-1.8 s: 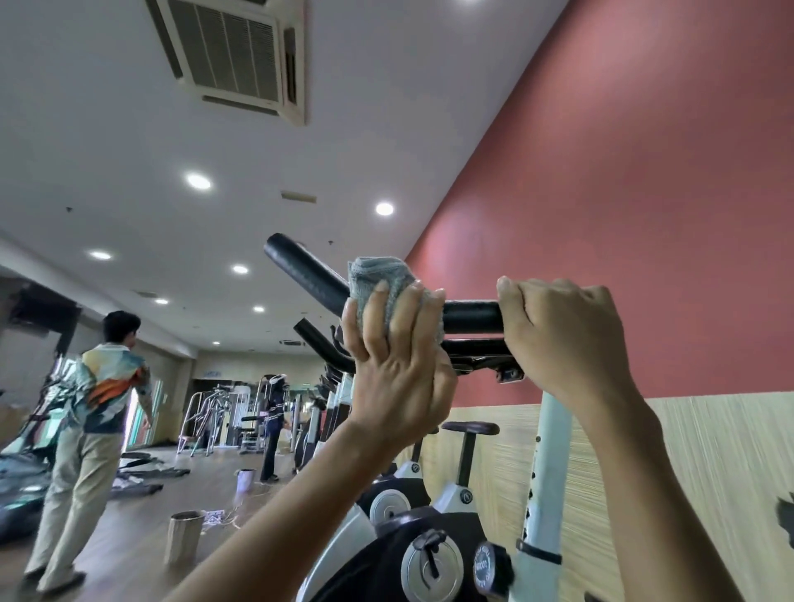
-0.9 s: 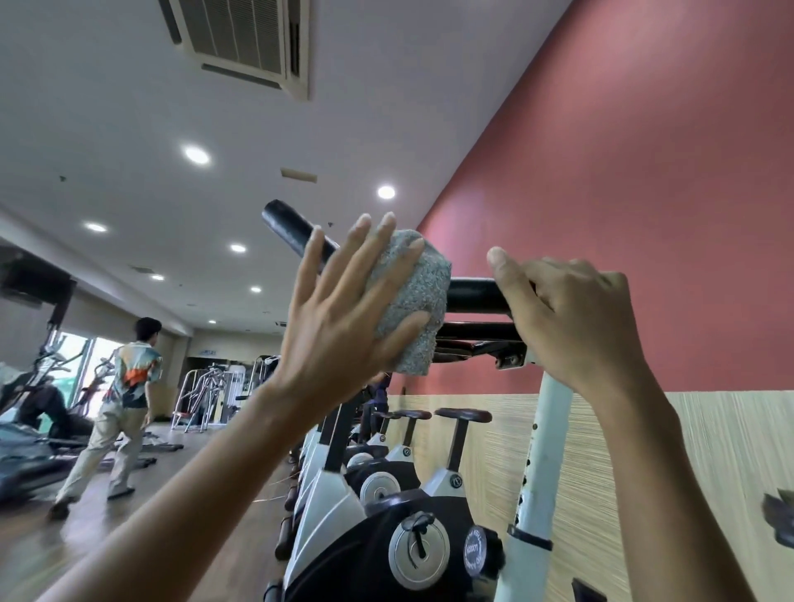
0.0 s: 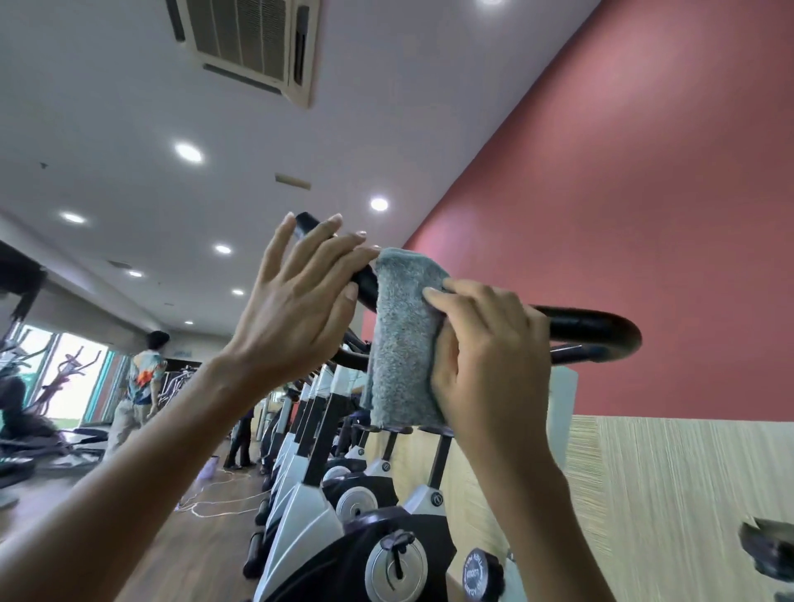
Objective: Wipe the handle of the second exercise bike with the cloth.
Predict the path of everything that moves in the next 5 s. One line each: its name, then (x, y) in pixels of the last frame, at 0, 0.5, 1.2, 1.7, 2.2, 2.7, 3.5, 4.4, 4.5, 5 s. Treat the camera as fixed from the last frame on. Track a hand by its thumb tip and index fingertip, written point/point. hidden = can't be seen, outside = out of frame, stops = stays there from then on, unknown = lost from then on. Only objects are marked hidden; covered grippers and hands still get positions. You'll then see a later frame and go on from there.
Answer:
gray folded cloth: (407, 333) (479, 317) (497, 294) (524, 293) (611, 316) (638, 319) (616, 310) (490, 299) (487, 300) (480, 303)
left hand: (349, 279)/(364, 249) (364, 279)/(372, 264) (370, 281)/(379, 277) (458, 319)/(452, 307) (537, 307)/(514, 273) (539, 311)/(524, 282) (506, 314)/(509, 267) (410, 283)/(395, 306) (408, 281)/(396, 307) (390, 285)/(393, 297)
right hand: (445, 311)/(434, 288) (480, 325)/(511, 287) (500, 294)/(492, 279) (524, 310)/(527, 280) (612, 338)/(632, 300) (631, 344)/(648, 311) (583, 337)/(640, 299) (512, 283)/(498, 294) (508, 280)/(499, 305) (495, 283)/(487, 312)

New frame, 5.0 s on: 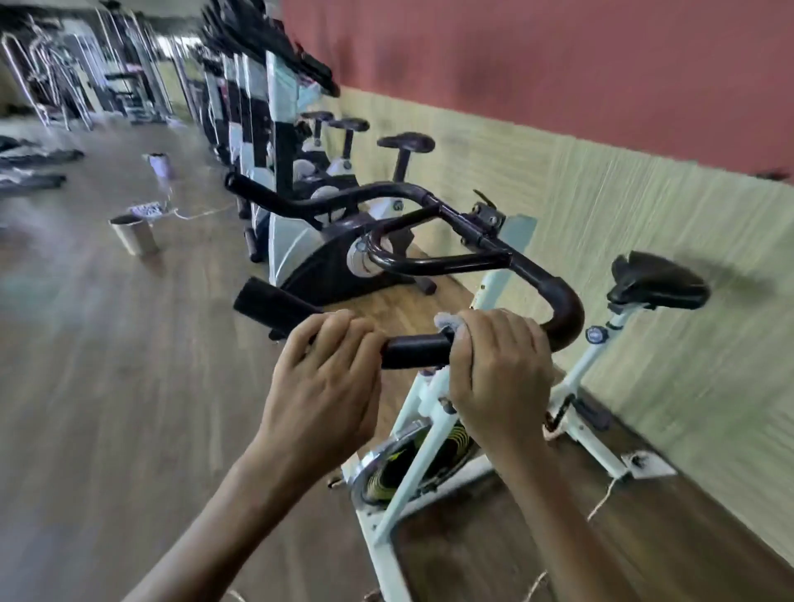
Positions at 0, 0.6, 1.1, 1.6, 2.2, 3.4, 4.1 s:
gray folded cloth: (452, 328) (453, 329) (546, 325) (570, 297) (559, 291) (562, 293) (633, 439)
left hand: (367, 351)/(369, 339) (315, 343)/(310, 296) (381, 354)/(357, 333) (481, 327)/(469, 337) (479, 322)/(466, 336) (429, 340)/(396, 347) (467, 400)/(462, 384)
right hand: (469, 321)/(458, 319) (469, 339)/(466, 314) (566, 322)/(550, 296) (578, 282)/(550, 272) (572, 306)/(548, 285) (557, 316)/(534, 311) (645, 396)/(637, 372)

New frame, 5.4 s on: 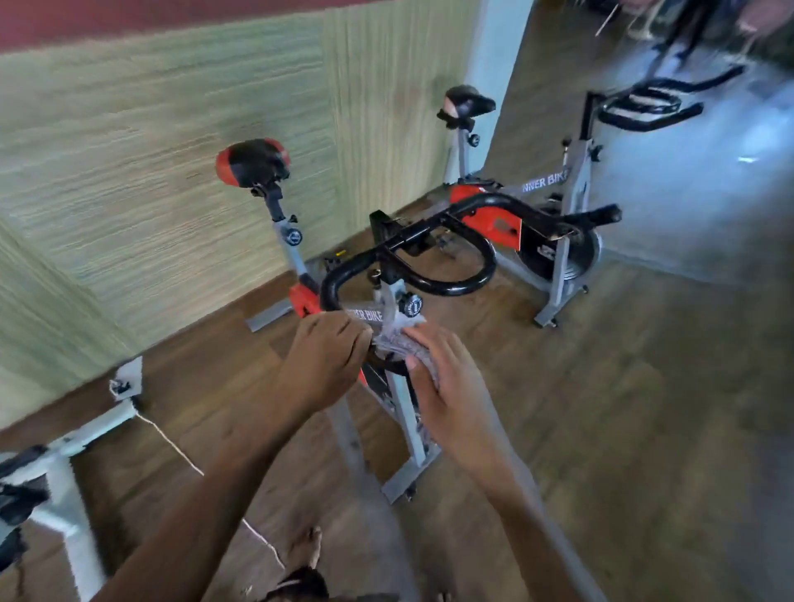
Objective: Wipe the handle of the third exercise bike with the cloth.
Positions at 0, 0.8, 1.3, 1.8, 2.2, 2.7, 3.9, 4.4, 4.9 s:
gray folded cloth: (404, 348) (411, 342) (402, 342) (400, 346) (387, 359) (391, 361) (379, 350) (367, 366) (413, 391)
left hand: (364, 332)/(360, 341) (356, 324)/(366, 334) (353, 327)/(367, 336) (356, 329)/(363, 338) (351, 330)/(362, 338) (342, 333)/(356, 340) (339, 341)/(360, 334) stops
right hand: (411, 354)/(405, 327) (423, 346)/(435, 326) (426, 346)/(411, 334) (395, 357)/(402, 342) (399, 356)/(403, 348) (394, 387)/(402, 358) (366, 360)/(394, 345) (363, 378)/(375, 359) (389, 387)/(432, 384)

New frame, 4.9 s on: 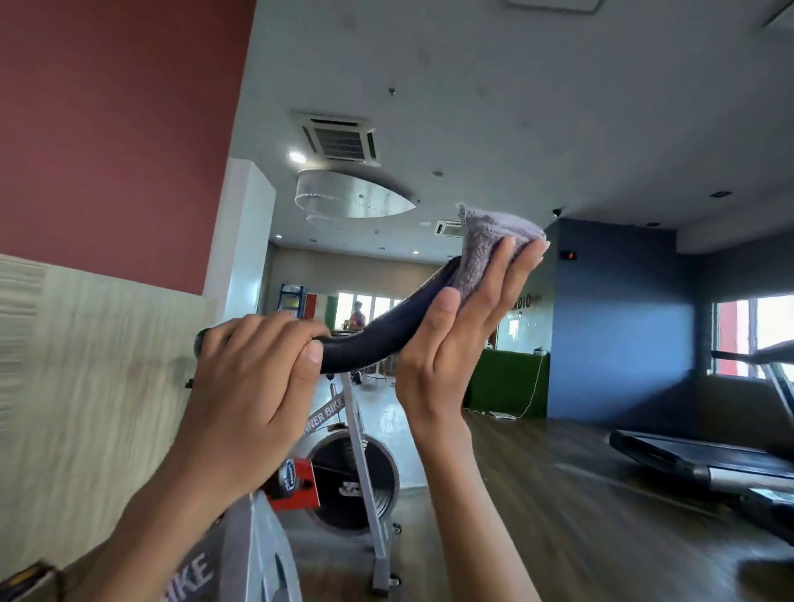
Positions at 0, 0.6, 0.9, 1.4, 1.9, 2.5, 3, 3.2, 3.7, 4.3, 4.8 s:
gray folded cloth: (494, 248) (409, 295) (394, 302) (411, 288) (367, 304) (275, 323) (267, 327) (268, 356) (308, 375) (268, 353) (265, 330)
left hand: (307, 335)/(325, 341) (309, 337)/(318, 344) (313, 338)/(317, 344) (298, 334)/(314, 335) (212, 333)/(247, 326) (215, 334)/(251, 325) (200, 323)/(239, 313) (229, 332)/(245, 322) (267, 340)/(282, 301) (268, 348)/(253, 304) (295, 357)/(295, 310)
right hand: (456, 280)/(503, 240) (388, 349)/(409, 288) (369, 360)/(384, 297) (400, 335)/(417, 272) (342, 354)/(378, 297) (275, 373)/(264, 314) (267, 362)/(270, 345) (284, 368)/(276, 342) (345, 347)/(357, 294) (385, 330)/(371, 305) (373, 325)/(367, 320)

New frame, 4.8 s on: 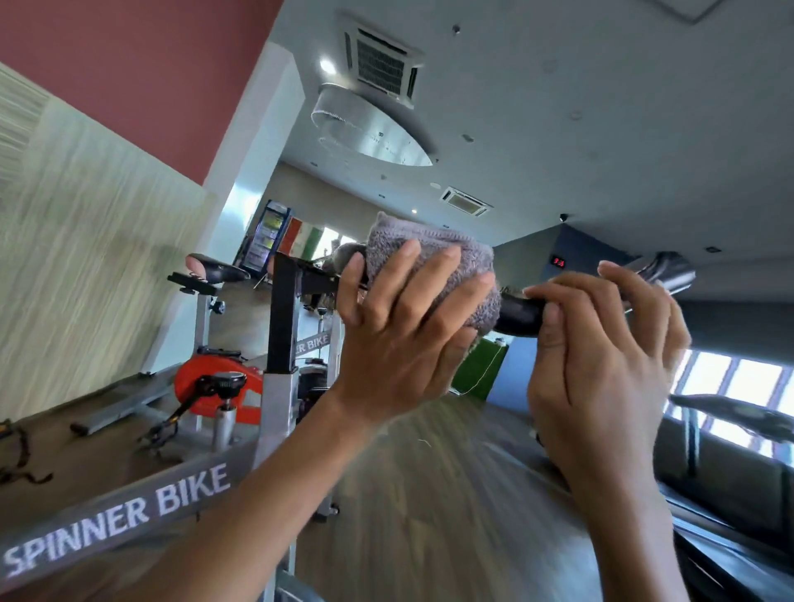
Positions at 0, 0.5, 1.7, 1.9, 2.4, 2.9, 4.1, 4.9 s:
gray folded cloth: (432, 271) (373, 260) (330, 263) (331, 258) (372, 265) (457, 282) (448, 306) (388, 267)
left hand: (465, 312)/(473, 258) (424, 302)/(395, 239) (349, 272)/(322, 240) (355, 280)/(340, 233) (424, 301)/(408, 255) (507, 323)/(520, 286) (453, 280)/(439, 279) (402, 263)/(374, 275)
right hand: (566, 303)/(541, 293) (519, 289)/(513, 307) (462, 295)/(459, 314) (464, 295)/(459, 311) (519, 283)/(488, 305) (592, 282)/(555, 286) (568, 287)/(562, 321) (563, 317)/(569, 315)

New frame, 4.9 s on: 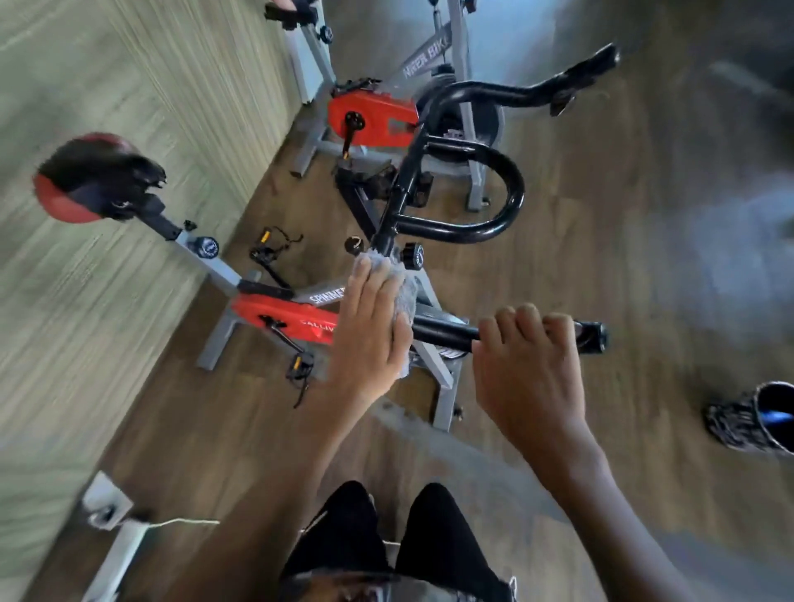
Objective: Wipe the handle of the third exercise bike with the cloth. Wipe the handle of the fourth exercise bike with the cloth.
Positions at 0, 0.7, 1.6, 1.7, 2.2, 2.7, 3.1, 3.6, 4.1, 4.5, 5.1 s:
gray folded cloth: (395, 288) (398, 270) (395, 255) (397, 251) (397, 268) (767, 315) (699, 350) (655, 194) (613, 95) (592, 108) (642, 41)
left hand: (395, 308)/(392, 278) (392, 287)/(384, 250) (388, 266)/(393, 239) (392, 276)/(397, 257) (416, 280)/(408, 299) outside/(775, 269) (763, 303)/(699, 322) (679, 147)/(645, 176) (603, 61)/(598, 93) (568, 80)/(575, 118) (699, 9)/(643, 55)
right hand: (500, 342)/(501, 345) (486, 339)/(498, 339) (486, 333)/(523, 331) (484, 334)/(522, 332) (507, 355)/(520, 339) outside (777, 347)/(764, 349) (703, 165)/(694, 176) (620, 65)/(615, 78) (570, 64)/(560, 77) (533, 36)/(537, 43)

